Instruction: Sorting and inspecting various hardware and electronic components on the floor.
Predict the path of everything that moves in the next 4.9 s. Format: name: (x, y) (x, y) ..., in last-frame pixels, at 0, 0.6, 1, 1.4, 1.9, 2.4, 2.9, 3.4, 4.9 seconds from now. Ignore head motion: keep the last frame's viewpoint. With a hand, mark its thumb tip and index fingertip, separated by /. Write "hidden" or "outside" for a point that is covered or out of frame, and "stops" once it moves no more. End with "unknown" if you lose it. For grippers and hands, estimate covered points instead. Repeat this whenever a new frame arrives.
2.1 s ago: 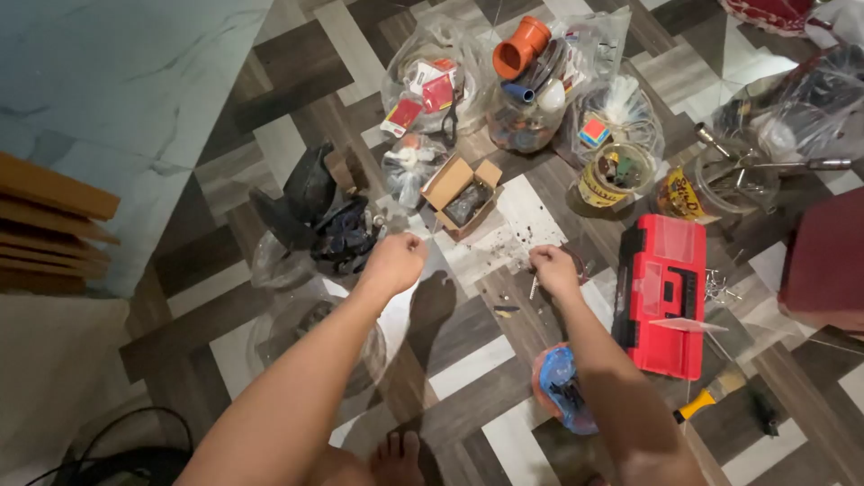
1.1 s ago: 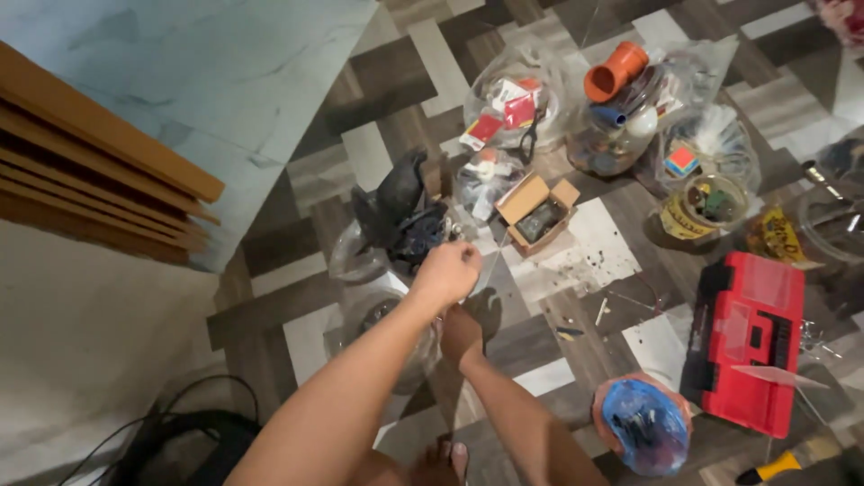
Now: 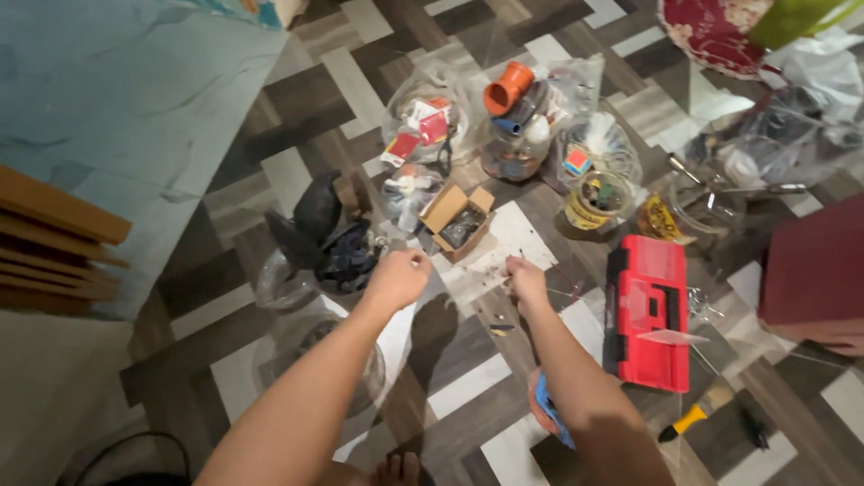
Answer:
thin metal pin: hidden (549, 266) (529, 285) (531, 282) (509, 283) (480, 233) (459, 245) hidden hidden
left hand: (427, 260)/(423, 261) (441, 263)/(434, 261) (433, 269)/(440, 259) (448, 260)/(462, 271) (460, 250)/(497, 264) (471, 237)/(474, 224) (443, 235)/(463, 236) (422, 307)/(436, 304) (397, 220)/(404, 222)
right hand: (508, 264)/(504, 269) (563, 263)/(555, 257) (548, 298)/(536, 282) (546, 304)/(538, 296) (534, 277)/(509, 278) (508, 250)/(480, 254) (465, 252)/(471, 242) (478, 296)/(480, 293) (487, 273)/(486, 277)

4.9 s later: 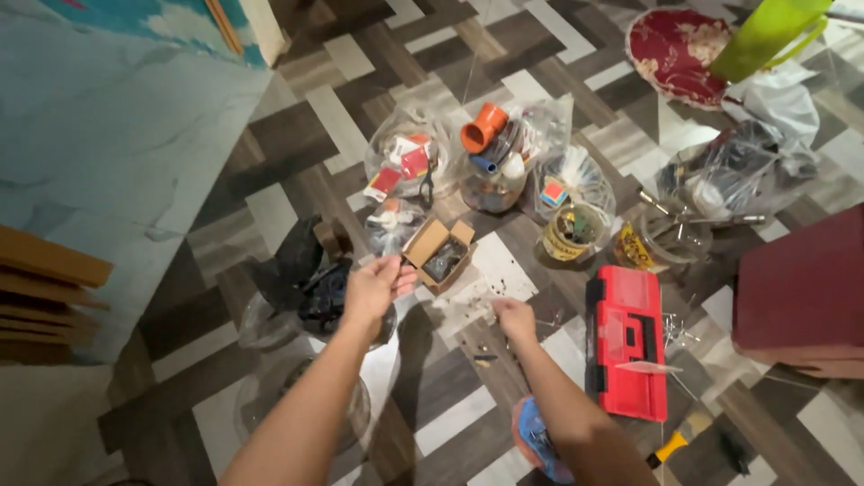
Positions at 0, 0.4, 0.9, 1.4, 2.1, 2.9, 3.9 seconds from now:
left hand: (394, 259)/(402, 259) (396, 262)/(401, 255) (395, 270)/(399, 262) (395, 268)/(400, 258) (435, 289)/(446, 280) (462, 273)/(485, 282) (32, 84)/(92, 126)
right hand: (494, 302)/(493, 306) (471, 330)/(473, 324) (483, 313)/(481, 310) (488, 303)/(485, 300) (454, 294)/(449, 288) (543, 257)/(525, 270) outside

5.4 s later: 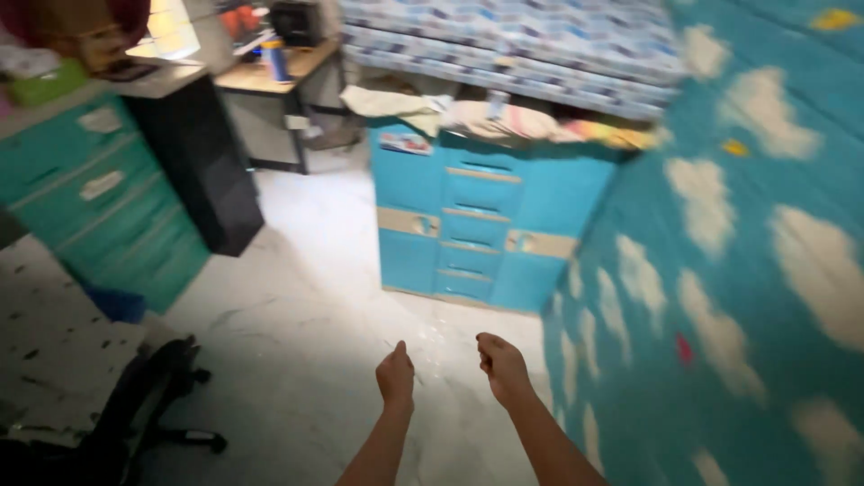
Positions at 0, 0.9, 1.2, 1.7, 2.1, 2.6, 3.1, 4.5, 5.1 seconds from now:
crumpled white and yellow snack bag: hidden (27, 78) (27, 78) (27, 78) (27, 78) (27, 78) (27, 78) (27, 78) (36, 95)
left hand: (401, 343)/(409, 369) (205, 194)/(220, 204) (151, 166)/(166, 176) (80, 133)/(97, 142) (49, 120)/(67, 126) (12, 106)/(29, 109) outside outside outside
right hand: (480, 337)/(473, 340) (251, 163)/(250, 169) (193, 147)/(191, 154) (128, 112)/(127, 118) (82, 99)/(82, 107) (48, 89)/(50, 95) (19, 82)/(17, 88) (25, 44)/(24, 48) outside

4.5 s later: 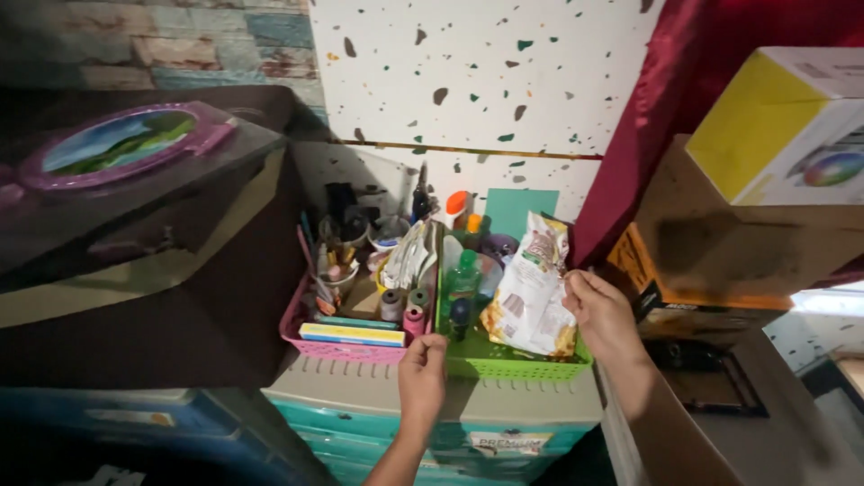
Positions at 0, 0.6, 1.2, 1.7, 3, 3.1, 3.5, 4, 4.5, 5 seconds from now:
small purple cup of metal bits: (499, 250) (499, 250) (499, 250) (493, 254) (493, 234) (504, 216) (578, 287) (664, 396) (709, 420) (718, 425)
crumpled white and yellow snack bag: (533, 294) (528, 317) (556, 324) (561, 258) stops
left hand: (439, 341)/(447, 346) (463, 324)/(468, 329) (519, 318)/(520, 321) (479, 314)/(481, 319) (474, 310)/(477, 312) (479, 310)/(481, 312) (540, 338)/(532, 319) (677, 439)/(635, 374) (728, 453)/(688, 393) (739, 455)/(701, 398)
right hand: (577, 277)/(569, 280) (500, 218)/(498, 218) (540, 249)/(535, 252) (507, 247)/(511, 246) (510, 226)/(511, 224) (521, 210)/(526, 211) (604, 289)/(613, 291) (683, 391)/(682, 390) (728, 400)/(724, 395) (733, 406)/(726, 399)

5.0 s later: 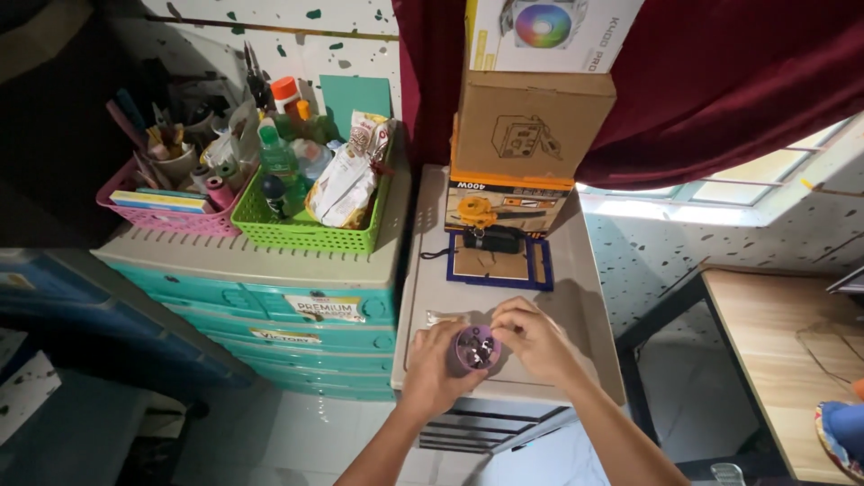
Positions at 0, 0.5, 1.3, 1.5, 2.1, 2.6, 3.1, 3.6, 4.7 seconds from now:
small purple cup of metal bits: (475, 348) (475, 352) (350, 216) (341, 125) (337, 118) hidden hidden hidden hidden
left hand: (483, 376)/(464, 323) (482, 380)/(461, 326) (336, 286)/(283, 219) (280, 277)/(238, 227) (256, 256)/(227, 226) (266, 239)/(240, 215) (89, 306)/(112, 312) outside unknown
right hand: (496, 333)/(496, 327) (501, 335)/(493, 329) (372, 229)/(376, 221) (347, 135)/(355, 129) (345, 108)/(346, 110) (348, 124)/(350, 121) (165, 169)/(173, 165) outside unknown

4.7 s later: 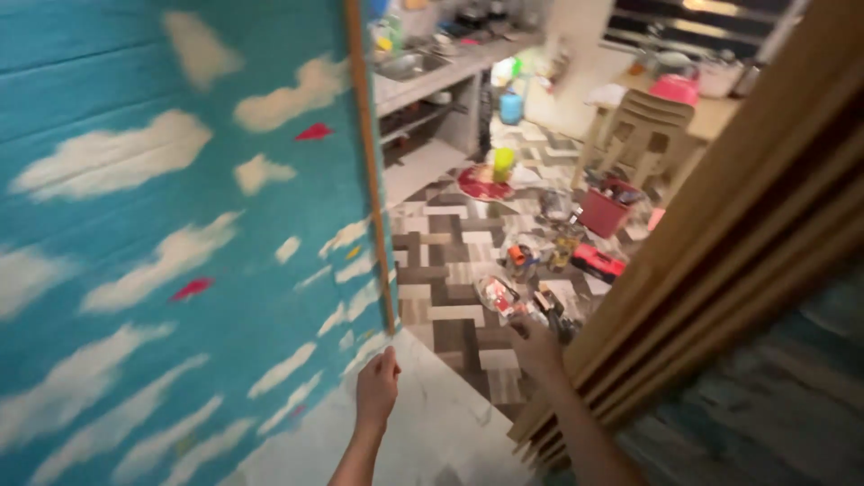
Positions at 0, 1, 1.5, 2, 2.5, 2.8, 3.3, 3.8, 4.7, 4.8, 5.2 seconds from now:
left hand: (390, 347)/(396, 375) (529, 147)/(526, 161) (626, 89)/(622, 100) (670, 74)/(663, 87) (675, 86)/(670, 98) (670, 95)/(667, 106) (627, 100)/(628, 111) (587, 124)/(594, 132) (571, 156)/(576, 163) (563, 168)/(569, 174) (530, 215)/(532, 219)
right hand: (506, 326)/(508, 323) (591, 155)/(591, 159) (681, 101)/(680, 106) (723, 84)/(719, 89) (718, 91)/(715, 97) (700, 98)/(699, 103) (671, 97)/(669, 101) (612, 102)/(610, 106) (578, 138)/(576, 140) (571, 151)/(568, 153) (533, 197)/(531, 199)

